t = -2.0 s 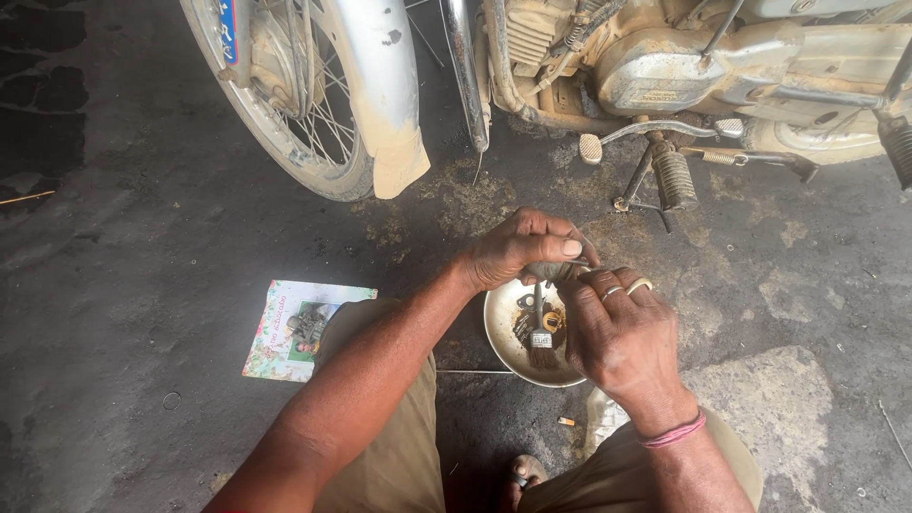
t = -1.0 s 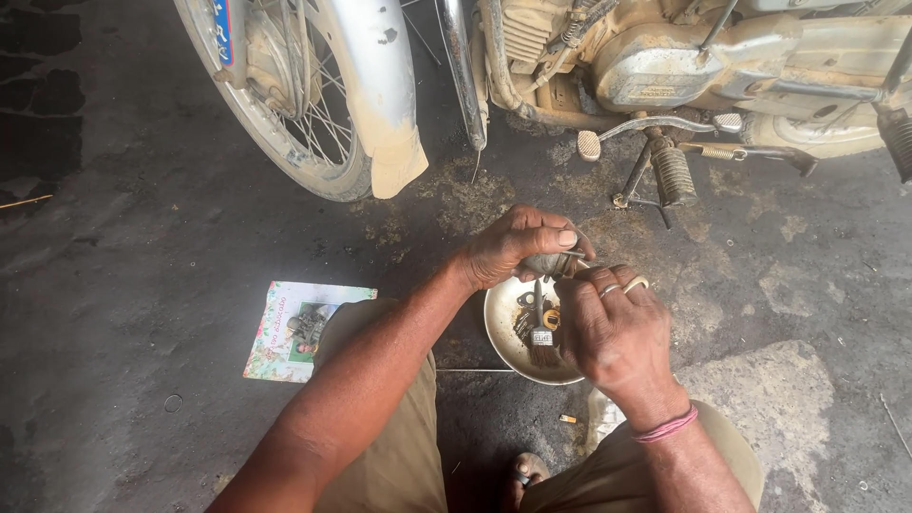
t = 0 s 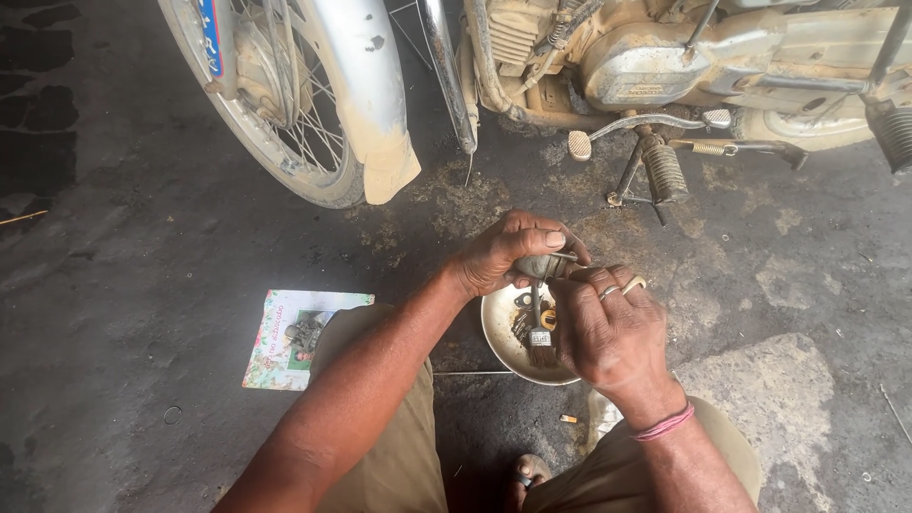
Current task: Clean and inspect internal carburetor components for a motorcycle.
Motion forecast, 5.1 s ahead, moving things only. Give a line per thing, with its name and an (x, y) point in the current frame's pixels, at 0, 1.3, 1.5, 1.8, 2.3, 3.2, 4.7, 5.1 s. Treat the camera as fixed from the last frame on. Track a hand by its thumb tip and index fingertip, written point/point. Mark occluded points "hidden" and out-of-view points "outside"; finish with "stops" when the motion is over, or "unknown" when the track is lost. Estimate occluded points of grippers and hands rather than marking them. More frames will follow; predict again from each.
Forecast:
grey metal carburetor float bowl: (543, 264) (560, 253) (582, 252) (592, 259) (589, 248) (567, 208) (542, 249) (541, 252)
thin metal cleaning pin: hidden (596, 248) (611, 220) (623, 216) hidden hidden (549, 267) (542, 267)
left hand: (554, 241)/(580, 259) (578, 229)/(578, 237) (588, 229)/(590, 229) (578, 227)/(584, 233) (607, 258)/(600, 233) (559, 212)/(569, 181) (551, 204)/(551, 239) (554, 205)/(535, 251)
right hand: (565, 300)/(558, 283) (610, 261)/(607, 254) (607, 240)/(604, 232) (628, 228)/(626, 226) (628, 225)/(622, 226) (635, 223)/(629, 221) (552, 276)/(557, 271) (550, 275)/(553, 268)

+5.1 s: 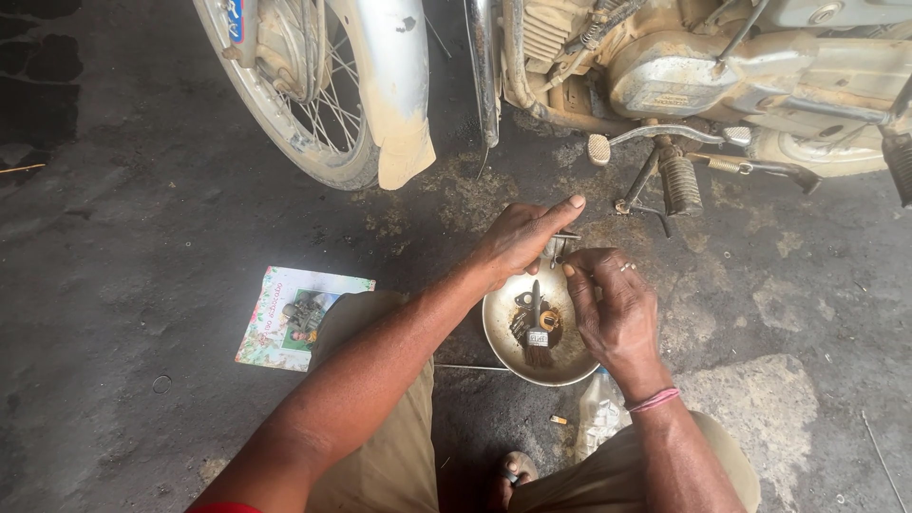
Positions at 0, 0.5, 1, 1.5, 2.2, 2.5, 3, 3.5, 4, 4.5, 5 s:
thin metal cleaning pin: (561, 262) (572, 259) hidden hidden hidden hidden hidden hidden (615, 254) (580, 257) (579, 254)
left hand: (579, 200)/(553, 245) (584, 202)/(543, 243) (590, 216)/(547, 253) (588, 207)/(547, 245) (591, 209)/(547, 245) (590, 204)/(552, 243) (591, 208)/(556, 245) (570, 189)/(571, 233) (572, 194)/(556, 231) (570, 192)/(555, 231) (575, 197)/(552, 236)
right hand: (569, 271)/(573, 264) (569, 284)/(570, 263) (570, 282)/(573, 269) (573, 277)/(578, 267) (573, 277)/(579, 269) (578, 270)/(584, 271) (581, 269)/(586, 268) (614, 266)/(617, 264) (614, 262)/(617, 251) (592, 265)/(600, 265) (586, 277)/(580, 257)

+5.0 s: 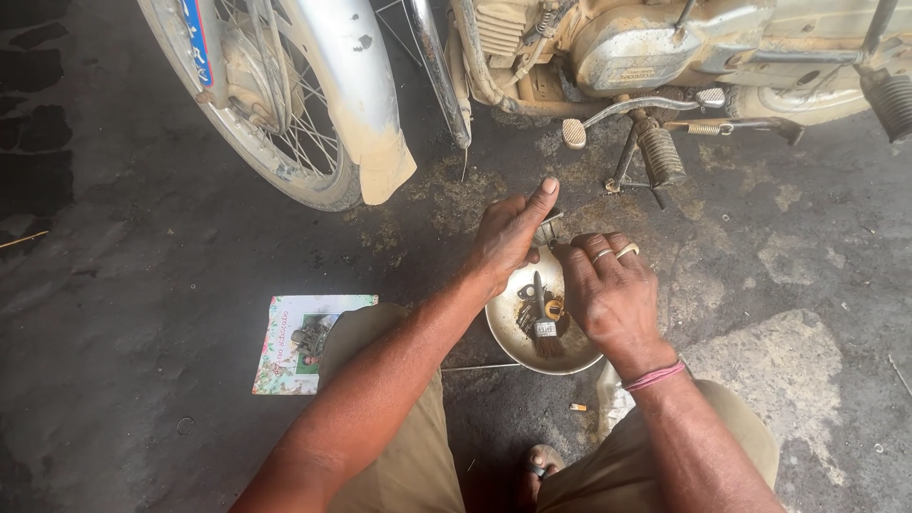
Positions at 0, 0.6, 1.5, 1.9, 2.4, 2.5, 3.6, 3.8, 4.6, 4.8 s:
grey metal carburetor float bowl: (544, 229) (551, 247) (553, 247) (552, 241) (551, 234) (554, 241) (508, 211) (513, 206) (533, 221) (534, 221)
left hand: (547, 187)/(533, 228) (565, 210)/(535, 249) (583, 225)/(540, 252) (558, 193)/(544, 238) (557, 188)/(531, 235) (564, 193)/(535, 236) (502, 170)/(514, 206) (505, 163)/(519, 204) (534, 183)/(536, 215) (537, 188)/(539, 211)
right hand: (569, 264)/(559, 246) (568, 264)/(563, 258) (571, 277)/(566, 265) (568, 265)/(571, 259) (569, 275)/(565, 256) (570, 272)/(564, 254) (482, 349)/(490, 357) (543, 317)/(542, 325) (568, 298)/(582, 308) (570, 287)/(563, 283)

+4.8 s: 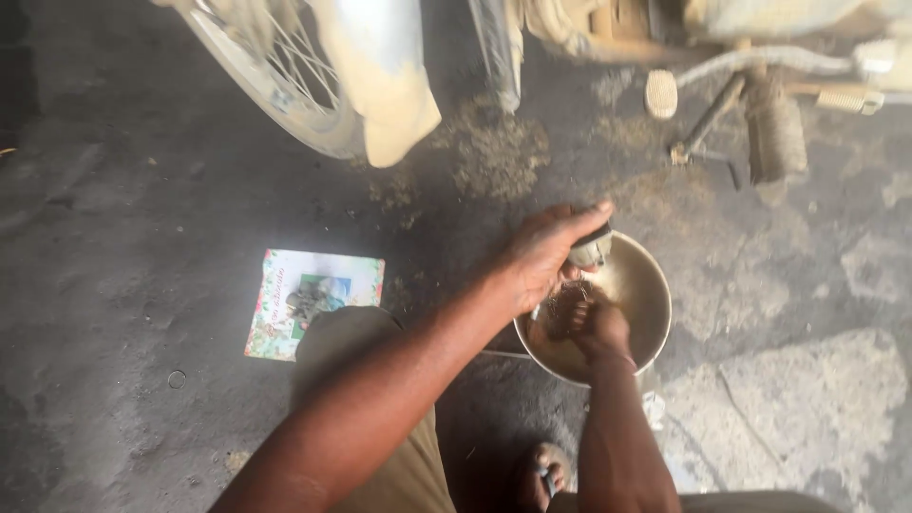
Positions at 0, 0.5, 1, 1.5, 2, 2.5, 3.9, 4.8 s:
grey metal carburetor float bowl: (590, 247) (595, 251) (607, 256) (612, 253) (645, 221) (684, 168) (590, 193) (598, 196)
left hand: (604, 208)/(598, 233) (605, 219)/(606, 235) (620, 224)/(624, 246) (626, 218)/(625, 241) (665, 196)/(659, 212) (703, 194)/(668, 161) (581, 144)/(598, 185) (593, 154)/(594, 174)
right hand: (596, 295)/(589, 287) (635, 239)/(627, 240) (619, 255)/(613, 251) (627, 255)/(622, 253) (673, 219)/(669, 220) (799, 214)/(786, 209) (472, 334)/(467, 345) (468, 343)/(468, 346)

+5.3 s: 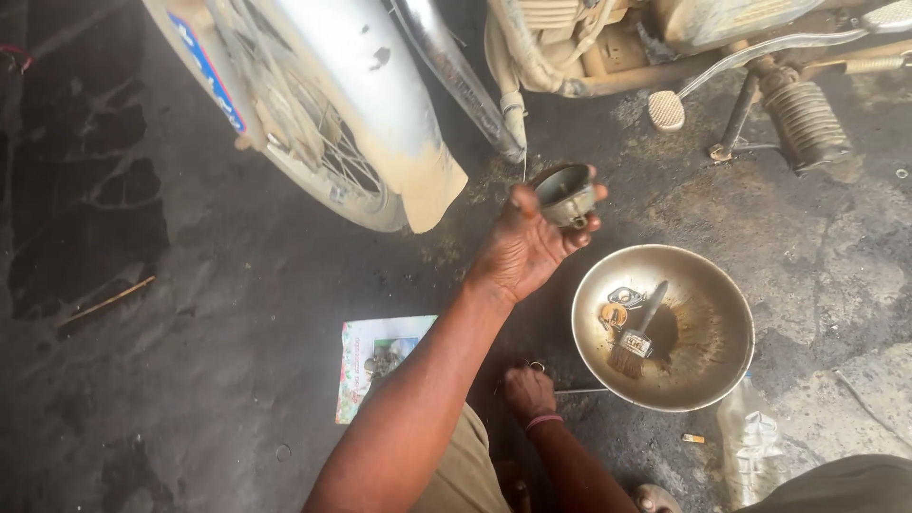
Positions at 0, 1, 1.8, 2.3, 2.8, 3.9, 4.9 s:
grey metal carburetor float bowl: (566, 195) (567, 187) (558, 179) hidden hidden (590, 250) (586, 259)
left hand: (519, 204)/(586, 176) (533, 192)/(570, 175) (520, 181)/(559, 163) unknown
right hand: (508, 380)/(512, 384) (525, 372)/(534, 378) (518, 373)/(520, 379) unknown

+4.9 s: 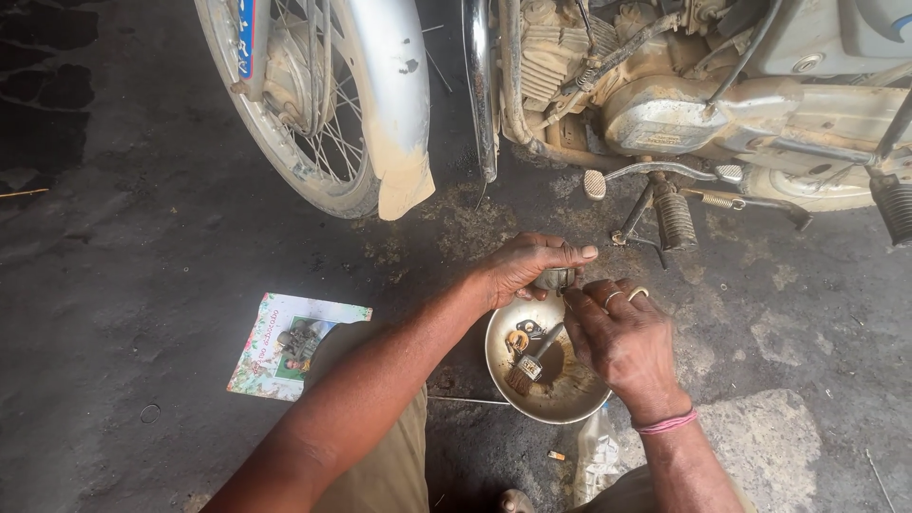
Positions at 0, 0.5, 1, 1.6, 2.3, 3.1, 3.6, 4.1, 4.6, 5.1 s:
grey metal carburetor float bowl: (556, 275) (557, 268) (555, 250) (559, 261) (549, 249) (560, 257) (546, 244) (559, 255) (562, 257) (564, 250)
left hand: (590, 253)/(575, 277) (583, 241)/(577, 264) (568, 215)/(568, 235) (575, 225)/(572, 244) (556, 211)/(562, 230) (573, 227)/(566, 242) (538, 201)/(549, 222) (565, 218)/(572, 234) (570, 227)/(575, 250) (566, 218)/(576, 241)
right hand: (570, 314)/(569, 292) (580, 293)/(576, 287) (612, 292)/(612, 283) (576, 289)/(581, 275) (586, 289)/(589, 284) (579, 287)/(581, 277) (587, 286)/(593, 282) (580, 289)/(586, 275) (586, 284)/(587, 277) (578, 280)/(578, 269)

